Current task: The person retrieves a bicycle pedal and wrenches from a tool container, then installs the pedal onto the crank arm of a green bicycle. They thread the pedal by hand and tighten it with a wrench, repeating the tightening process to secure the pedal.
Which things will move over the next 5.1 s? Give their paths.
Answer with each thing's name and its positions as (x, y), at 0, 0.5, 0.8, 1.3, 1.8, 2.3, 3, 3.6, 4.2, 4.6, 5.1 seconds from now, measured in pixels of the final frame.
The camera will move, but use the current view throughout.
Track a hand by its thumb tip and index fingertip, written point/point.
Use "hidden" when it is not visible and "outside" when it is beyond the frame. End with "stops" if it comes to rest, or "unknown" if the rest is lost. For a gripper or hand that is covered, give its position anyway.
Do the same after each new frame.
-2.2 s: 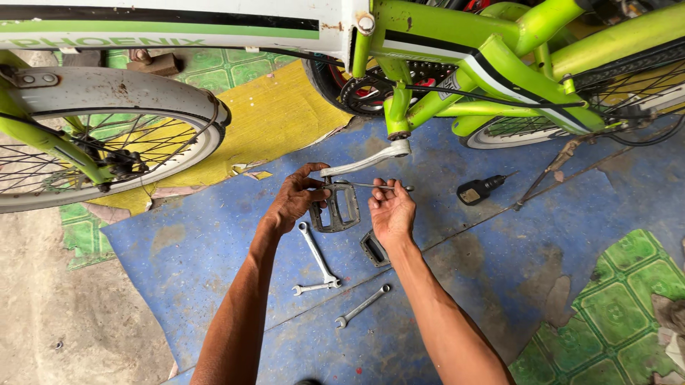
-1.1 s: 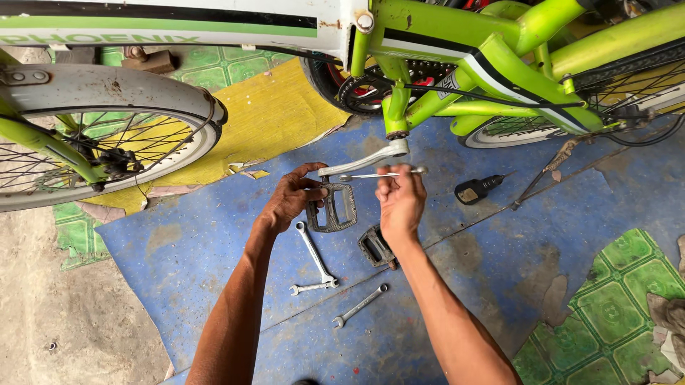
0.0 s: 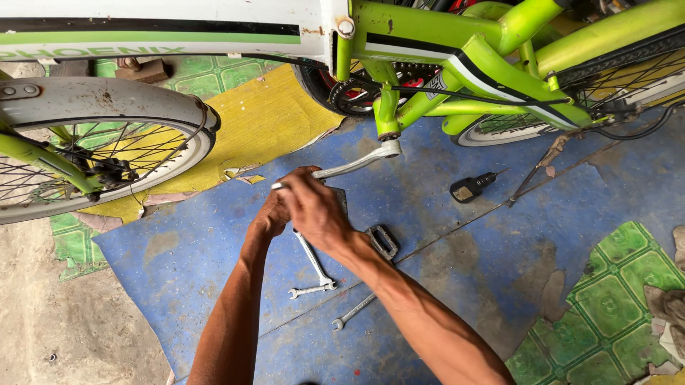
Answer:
silver combination wrench: (287, 185) (364, 181) (355, 180) (318, 174) (359, 181) (282, 191) (364, 178) (289, 183) (366, 180) (347, 174) (375, 167)
black bicycle pedal: (336, 203) (323, 209) (324, 209) (314, 215) (325, 209) (338, 201) (327, 209) (339, 199) (326, 209) stops
right hand: (289, 189)/(288, 186) (388, 174)/(380, 176) (368, 172)/(360, 176) (314, 176)/(309, 180) (382, 174)/(375, 176) (282, 194)/(282, 197) (387, 172)/(377, 175) (293, 183)/(292, 186) (391, 173)/(383, 177) (349, 171)/(341, 177) (390, 159)/(382, 163)

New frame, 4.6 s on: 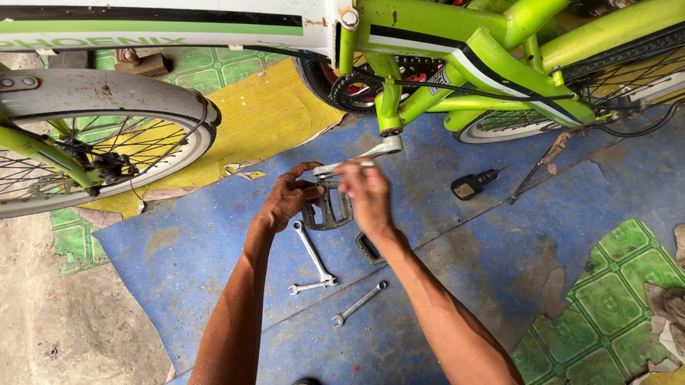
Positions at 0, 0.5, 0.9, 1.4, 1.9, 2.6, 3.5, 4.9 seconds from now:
silver combination wrench: (348, 170) (375, 164) (364, 174) (361, 175) (284, 185) (361, 177) (349, 161) (371, 169)
right hand: (350, 167)/(342, 173) (391, 155)/(383, 159) (391, 165)/(383, 169) (386, 165)/(378, 168) (287, 183)/(289, 184) (388, 168)/(377, 173) (353, 155)/(345, 162) (391, 156)/(380, 161)

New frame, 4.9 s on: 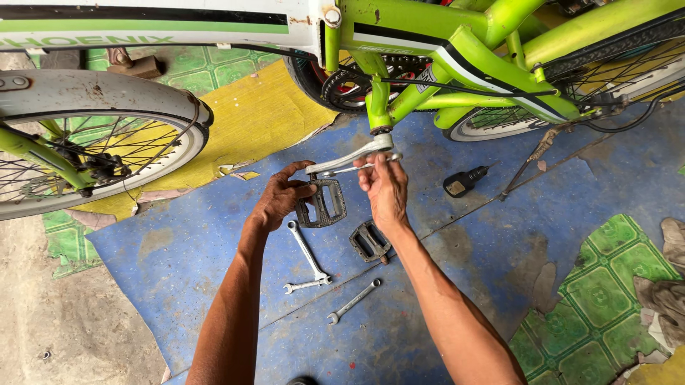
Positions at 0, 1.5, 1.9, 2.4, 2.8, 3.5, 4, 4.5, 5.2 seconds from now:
silver combination wrench: (362, 167) (284, 174) (361, 172) (348, 173) (326, 168) (350, 173) (287, 173) (361, 174) (276, 176)
black bicycle pedal: (320, 203) hidden (320, 202) (320, 202) (311, 207) (317, 203) (318, 203) (319, 202) (334, 196)
right hand: (381, 154)/(371, 159) (289, 178)/(290, 182) (385, 162)/(375, 166) (364, 165)/(353, 169) (323, 169)/(317, 172) (368, 164)/(360, 169) (291, 174)/(289, 176) (387, 165)/(377, 169) (282, 178)/(281, 182)

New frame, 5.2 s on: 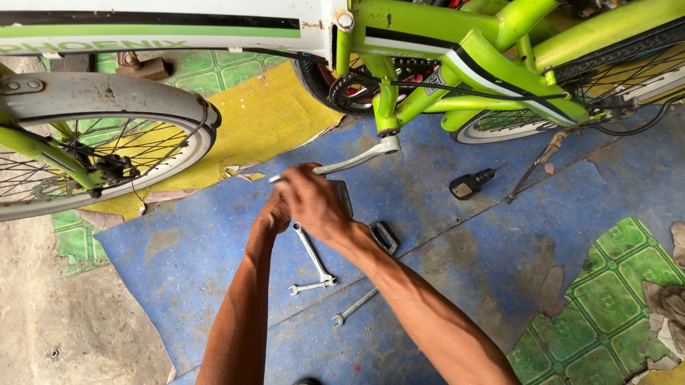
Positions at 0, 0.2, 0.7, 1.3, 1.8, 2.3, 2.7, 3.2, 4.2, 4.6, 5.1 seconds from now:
silver combination wrench: (283, 179) (362, 164) (361, 177) (286, 184) (370, 171) (355, 173) (310, 173) (361, 174) (359, 167) (358, 175) (323, 171)
black bicycle pedal: (339, 198) (328, 204) (327, 203) (338, 198) (326, 204) (326, 204) (312, 211) (323, 204) (324, 204) (324, 205) (315, 210)
right hand: (288, 180)/(287, 184) (369, 159)/(361, 162) (386, 168)/(377, 171) (287, 185)/(287, 189) (390, 163)/(382, 165) (370, 164)/(362, 168) (309, 173)/(307, 178) (382, 167)/(376, 170) (373, 162)/(365, 165) (379, 167)/(374, 170) (318, 175)/(316, 178)

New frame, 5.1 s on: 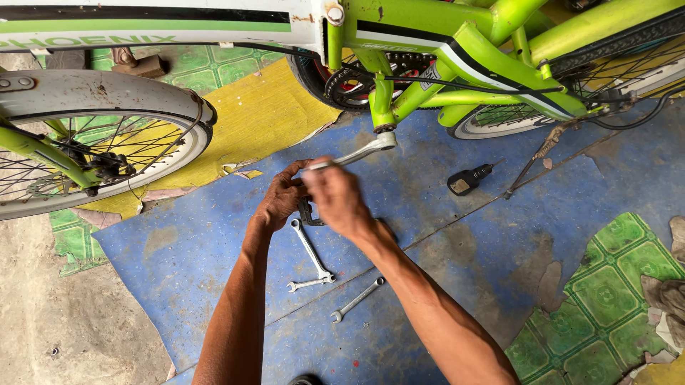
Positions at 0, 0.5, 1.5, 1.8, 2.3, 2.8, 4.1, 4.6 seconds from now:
silver combination wrench: (319, 168) (350, 161) (349, 171) (321, 169) (358, 167) (336, 177) (351, 175) (280, 176)
black bicycle pedal: (311, 207) (324, 200) (324, 201) (315, 206) (323, 201) (323, 200) (321, 200) (335, 193)
right hand: (313, 172)/(312, 174) (365, 153)/(356, 158) (358, 165)/(348, 167) (318, 167)/(314, 172) (378, 159)/(370, 162) (359, 167)/(353, 168) (377, 164)/(368, 167) (285, 179)/(286, 183)

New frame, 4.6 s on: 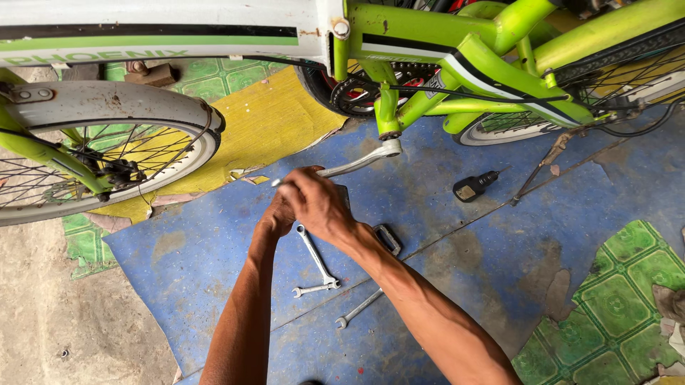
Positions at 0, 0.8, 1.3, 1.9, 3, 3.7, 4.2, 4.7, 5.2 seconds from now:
silver combination wrench: (286, 183) (363, 181) (356, 176) (325, 175) (363, 177) (351, 164) (400, 198) (416, 216) (414, 224)
black bicycle pedal: (340, 199) (325, 207) (326, 207) (316, 211) (330, 206) (327, 206) (328, 205) stops
left hand: (323, 196)/(320, 175) (324, 191)/(322, 170) (324, 191)/(322, 170) (323, 191)/(321, 174) (325, 190)/(323, 170) (322, 191)/(321, 170) (314, 210)/(308, 198) (310, 207)/(298, 202) (298, 185)/(309, 193)
right hand: (291, 186)/(293, 189) (386, 173)/(378, 176) (370, 170)/(362, 173) (325, 178)/(317, 178) (388, 169)/(374, 172) (348, 162)/(340, 169) (412, 189)/(403, 194) (428, 206)/(419, 211) (425, 213)/(416, 219)

